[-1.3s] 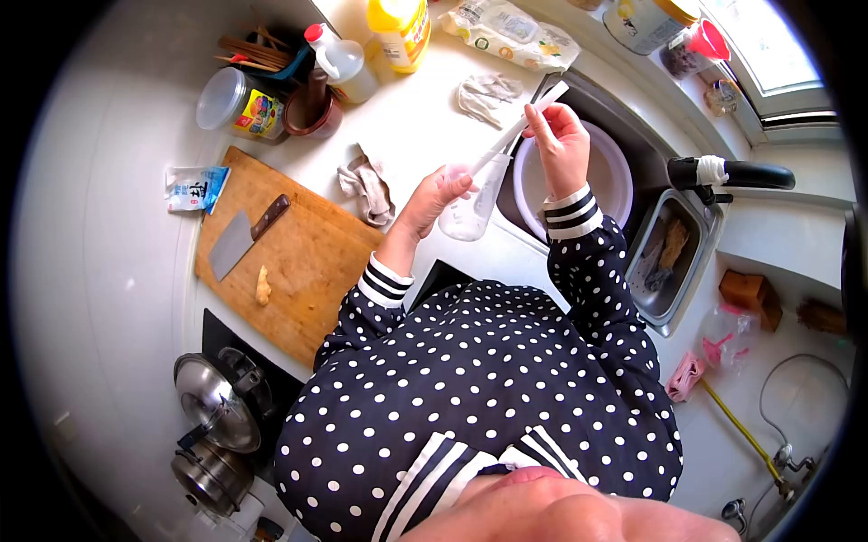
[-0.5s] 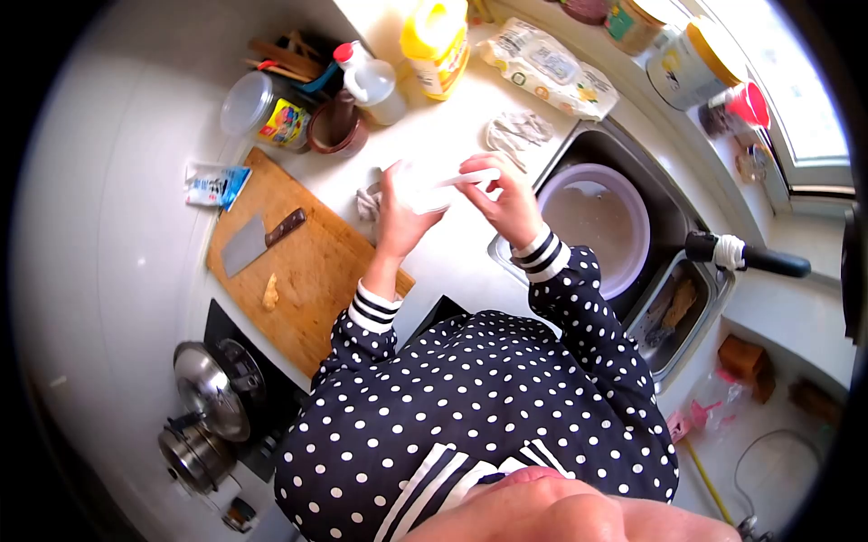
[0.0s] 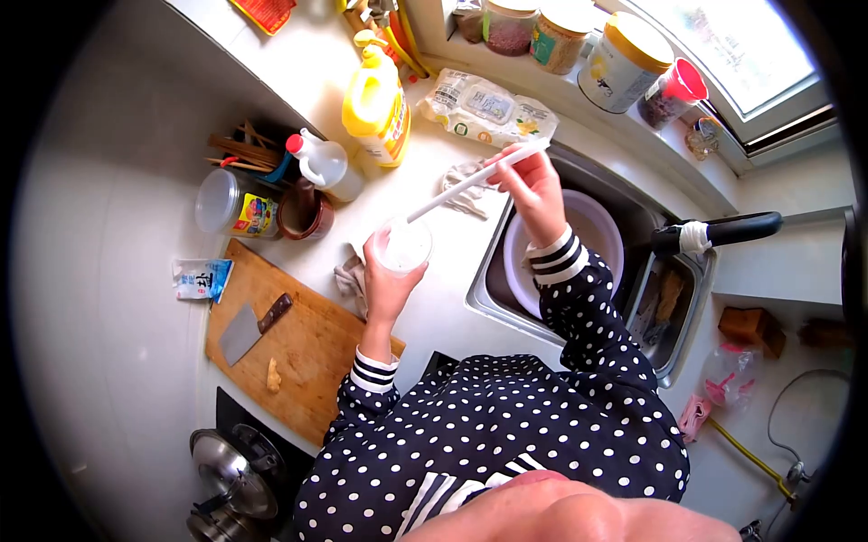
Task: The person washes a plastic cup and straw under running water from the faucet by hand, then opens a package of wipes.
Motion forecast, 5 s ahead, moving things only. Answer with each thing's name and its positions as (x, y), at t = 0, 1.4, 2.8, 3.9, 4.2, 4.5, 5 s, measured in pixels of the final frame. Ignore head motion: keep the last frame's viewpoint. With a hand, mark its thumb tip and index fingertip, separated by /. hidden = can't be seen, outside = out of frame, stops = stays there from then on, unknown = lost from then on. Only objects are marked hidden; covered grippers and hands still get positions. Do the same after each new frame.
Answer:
clear plastic cup: (403, 247) (593, 268) (624, 247) (630, 248) (628, 246) (626, 248) (618, 248)
white straw: (475, 179) (579, 247) (629, 213) (634, 203) (631, 204) (630, 204) (615, 219)
left hand: (425, 265)/(386, 230) (609, 296)/(580, 254) (635, 269)/(612, 230) (643, 265)/(620, 227) (641, 265)/(618, 227) (640, 266)/(617, 228) (630, 268)/(607, 232)
right hand: (501, 164)/(502, 152) (707, 228)/(710, 230) (707, 228)/(701, 229) stops

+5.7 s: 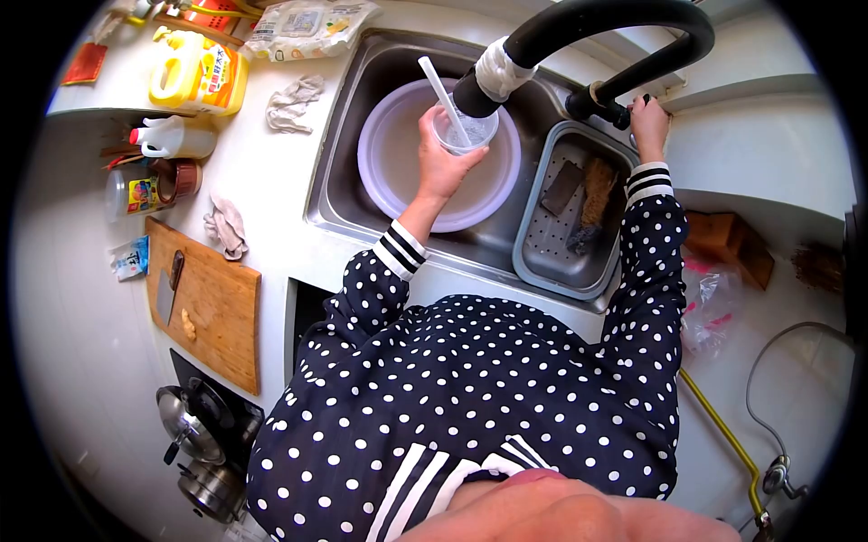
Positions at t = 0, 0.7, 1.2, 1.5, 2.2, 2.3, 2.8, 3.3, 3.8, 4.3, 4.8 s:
clear plastic cup: (464, 126) (407, 152) (371, 186) (376, 187) (375, 187) (367, 192) (341, 188) (265, 237) (240, 253) (242, 254) (251, 223)
white straw: (445, 102) (388, 131) (380, 179) (399, 172) (393, 203) (403, 196) (471, 206) (401, 163) (292, 196) (214, 306) (278, 275)
left hand: (487, 149)/(442, 106) (422, 182)/(382, 133) (377, 218)/(348, 168) (376, 215)/(353, 165) (377, 213)/(356, 162) (381, 219)/(350, 167) (362, 215)/(314, 169) (285, 244)/(243, 221) (257, 298)/(240, 278) (211, 287)/(217, 275) (232, 216)/(265, 209)
right hand: (635, 95)/(638, 105) (592, 123)/(599, 125) (371, 175)/(373, 161) (401, 168)/(407, 164) (404, 196)/(403, 189) (415, 200)/(412, 192) (481, 186)/(466, 189) (436, 147)/(426, 147) (329, 197)/(320, 190) (260, 268)/(251, 258) (238, 284)/(250, 271)

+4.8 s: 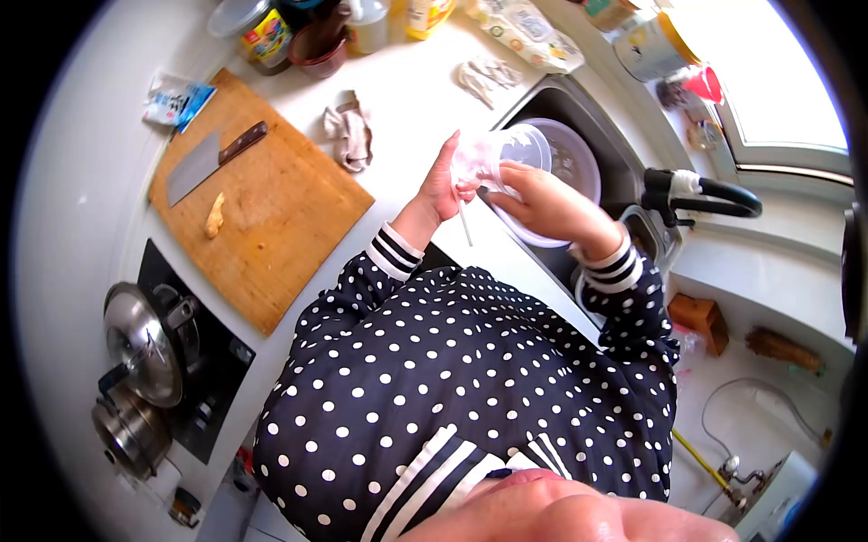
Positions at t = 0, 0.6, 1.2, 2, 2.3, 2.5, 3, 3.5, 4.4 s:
clear plastic cup: (502, 154) (571, 193) (576, 193) (577, 204) (573, 198) (575, 205) (568, 189) (573, 198) (582, 207)
white straw: (461, 210) (520, 188) (527, 194) (528, 200) (525, 195) (526, 203) (521, 190) (527, 181) (537, 181)
left hand: (454, 130)/(484, 148) (543, 152)/(551, 179) (552, 160)/(558, 186) (559, 168)/(563, 195) (552, 164)/(558, 187) (556, 174)/(558, 198) (550, 156)/(556, 179) (562, 158)/(563, 184) (570, 163)/(571, 183)
right hand: (491, 198)/(495, 193) (547, 203)/(536, 189) (550, 192)/(545, 194) (555, 206)/(543, 198) (557, 186)/(542, 186) (550, 205)/(538, 205) (554, 181)/(539, 180) (579, 236)/(551, 194) (582, 249)/(554, 200)

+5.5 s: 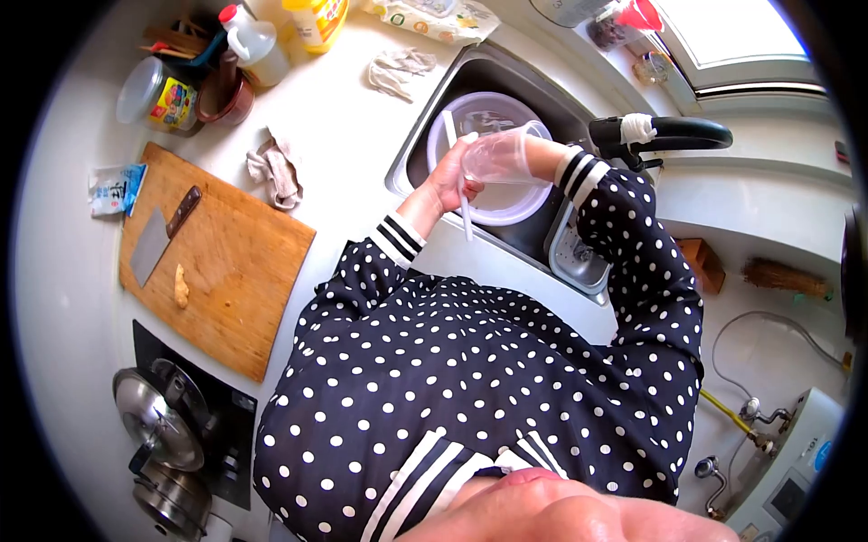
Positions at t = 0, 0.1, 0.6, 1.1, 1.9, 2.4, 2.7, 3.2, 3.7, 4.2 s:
clear plastic cup: (505, 156) (501, 163) (505, 135) (519, 133) (525, 153) (533, 152) stops
white straw: (458, 175) (454, 171) (465, 109) (473, 125) (487, 175) (494, 176) (495, 176) (496, 177) (502, 183) (508, 184)
left hand: (474, 133)/(486, 155) (472, 134)/(482, 156) (497, 122)/(470, 106) (510, 117)/(480, 105) (505, 139)/(494, 150) (509, 139)/(501, 153) (508, 137)/(502, 154) (505, 137)/(506, 154) (508, 144)/(515, 159) (510, 145)/(526, 160)

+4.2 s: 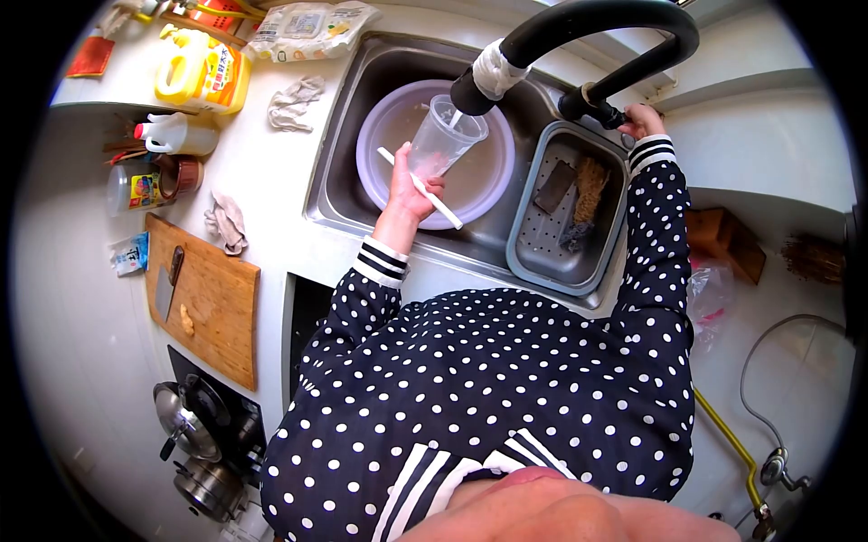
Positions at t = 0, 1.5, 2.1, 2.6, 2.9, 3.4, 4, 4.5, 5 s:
clear plastic cup: (445, 137) (450, 138) (435, 141) (391, 145) (386, 175) (385, 182) (371, 174) (344, 165) (323, 200)
white straw: (420, 187) (431, 189) (415, 196) (451, 237) (416, 200) (373, 193) (388, 164) (408, 148) (435, 158)
black faucet handle: (628, 118) (631, 100) (633, 112) stops
left hand: (409, 143)/(441, 152) (417, 146)/(452, 151) (394, 153)/(434, 155) (343, 157)/(379, 152) (341, 166)/(372, 169) (346, 165)/(369, 183) (325, 158)/(350, 156) (349, 172)/(333, 110) (326, 214)/(296, 160)
right hand: (624, 105)/(622, 109) (622, 98)/(628, 96) (490, 187)/(496, 183) (514, 255)/(515, 247) (475, 201)/(480, 193) (419, 204)/(418, 199) (427, 170)/(426, 163) (388, 158)/(380, 145) (463, 183)/(464, 171)

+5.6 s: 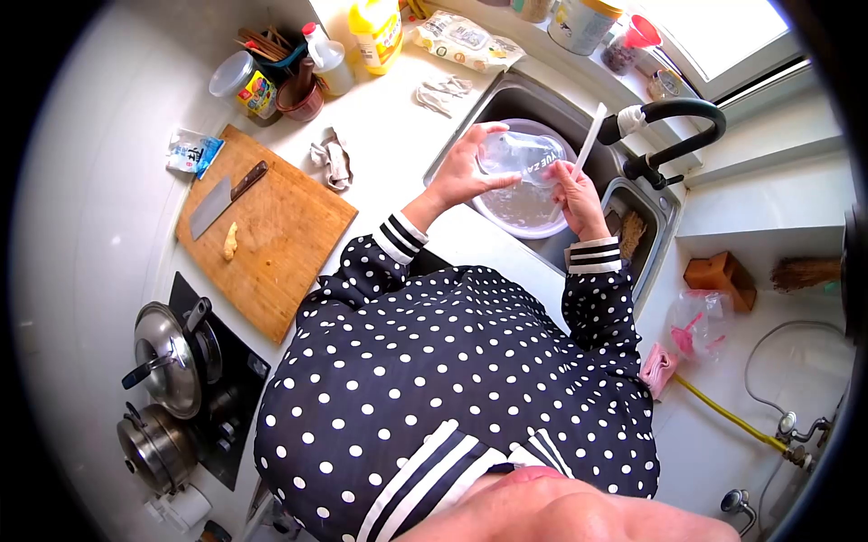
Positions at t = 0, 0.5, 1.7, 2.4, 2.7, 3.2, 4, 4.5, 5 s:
clear plastic cup: (521, 157) (523, 155) (575, 182) (482, 148) (464, 143) (417, 168) (280, 132) (213, 133) (217, 140)
white straw: (583, 157) (582, 164) (607, 212) (566, 196) (533, 156) (390, 147) (295, 105) (206, 116) (205, 133)
left hand: (516, 176)/(504, 131) (488, 138)/(496, 134) (536, 179)/(518, 127) (489, 172)/(492, 135) (427, 135)/(436, 132) (376, 171)/(415, 171) (342, 212)/(366, 210) (301, 227)/(316, 223) (299, 200)/(313, 195)
right hand: (561, 163)/(550, 168) (564, 168)/(552, 174) (599, 206)/(590, 208) (578, 223)/(585, 225) (563, 184)/(569, 181) (455, 168)/(463, 100) (287, 162)/(302, 121) (221, 156)/(229, 122) (284, 133)/(290, 124)

